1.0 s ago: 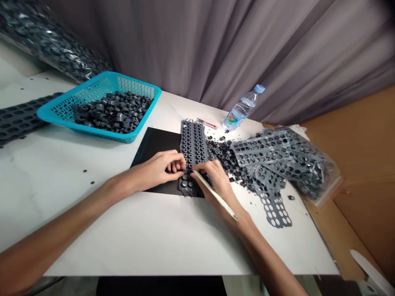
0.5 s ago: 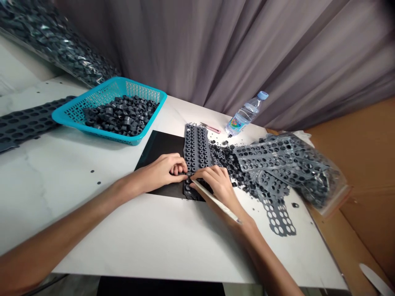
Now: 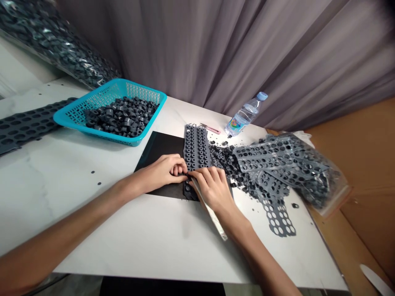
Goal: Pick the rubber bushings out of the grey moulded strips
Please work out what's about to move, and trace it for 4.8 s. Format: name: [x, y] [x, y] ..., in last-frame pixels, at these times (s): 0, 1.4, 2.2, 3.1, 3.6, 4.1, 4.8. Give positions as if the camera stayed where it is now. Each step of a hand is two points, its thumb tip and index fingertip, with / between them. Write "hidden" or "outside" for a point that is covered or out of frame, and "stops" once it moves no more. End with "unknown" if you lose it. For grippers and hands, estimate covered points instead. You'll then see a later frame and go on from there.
white-handled craft knife: [210, 212] [216, 222] [221, 210] [224, 202] [225, 212] [224, 212] [240, 201]
left hand: [187, 177]/[184, 174] [186, 182]/[186, 181] [188, 183]/[186, 181] [189, 185]/[185, 181] [191, 182]/[191, 180] [193, 185]/[193, 181] [195, 185]/[194, 181]
right hand: [190, 179]/[190, 172] [193, 186]/[189, 180] [194, 190]/[195, 189] [216, 173]/[214, 165] [203, 189]/[202, 187] [200, 189]/[200, 185] [223, 174]/[221, 169]

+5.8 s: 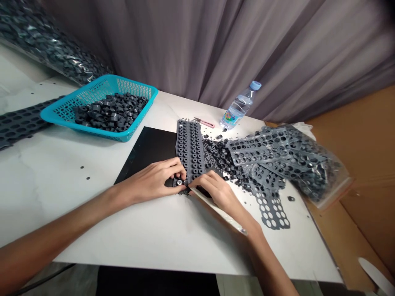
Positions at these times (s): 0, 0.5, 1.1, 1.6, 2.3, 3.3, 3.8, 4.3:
white-handled craft knife: [218, 210] [215, 216] [223, 210] [221, 213] [216, 222] [220, 217] [217, 222] [230, 207]
right hand: [191, 191]/[191, 188] [191, 188]/[186, 180] [196, 187]/[194, 183] [194, 191]/[193, 189] [191, 190]/[189, 182] [196, 191]/[193, 190] [194, 188]/[189, 183] [211, 175]/[210, 166]

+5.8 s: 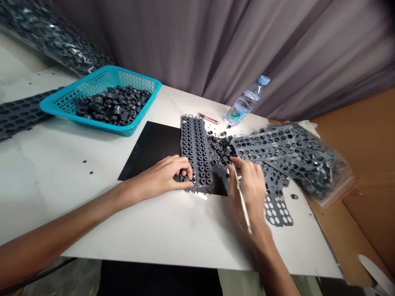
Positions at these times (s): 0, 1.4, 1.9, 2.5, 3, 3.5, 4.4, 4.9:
white-handled craft knife: [242, 200] [218, 215] [215, 221] [220, 215] [215, 222] [230, 205] [212, 224] [228, 213]
left hand: [194, 185]/[188, 180] [185, 182]/[181, 181] [189, 185]/[182, 180] stops
right hand: [228, 167]/[228, 161] [191, 188]/[190, 183] [199, 180]/[196, 170] [193, 190]/[194, 188] [192, 187]/[187, 181] [207, 178]/[205, 169] [191, 186]/[189, 180] [202, 186]/[200, 177]

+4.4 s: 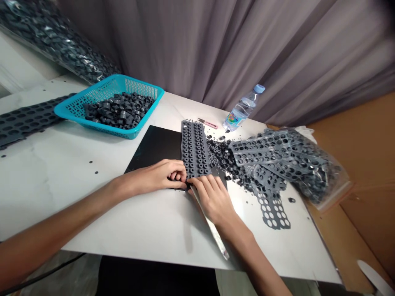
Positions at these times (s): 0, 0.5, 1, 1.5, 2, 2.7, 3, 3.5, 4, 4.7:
white-handled craft knife: [210, 224] [226, 213] [217, 218] [217, 219] [217, 219] [218, 219] [219, 219] [214, 223] [241, 198] [257, 193]
left hand: [189, 187]/[182, 183] [190, 187]/[181, 184] [189, 186]/[182, 184] [189, 186]/[182, 184] [188, 187]/[182, 184] [188, 187]/[182, 184] [188, 187]/[182, 184] [188, 186]/[182, 184] [188, 186]/[181, 183] [154, 149]/[157, 159]
right hand: [190, 187]/[189, 181] [201, 187]/[199, 179] [192, 191]/[194, 190] [193, 192]/[193, 190] [193, 190]/[193, 189] [191, 192]/[193, 190] [191, 192]/[194, 190] [193, 189]/[189, 181] [227, 172]/[228, 167] [242, 172]/[241, 177]

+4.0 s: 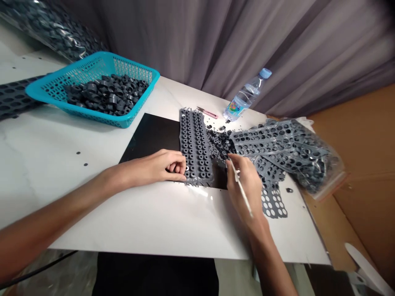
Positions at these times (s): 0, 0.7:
white-handled craft knife: [242, 190] [259, 184]
left hand: [187, 178]/[180, 175] [149, 139]/[153, 150]
right hand: [228, 163]/[229, 158] [244, 163]/[242, 169]

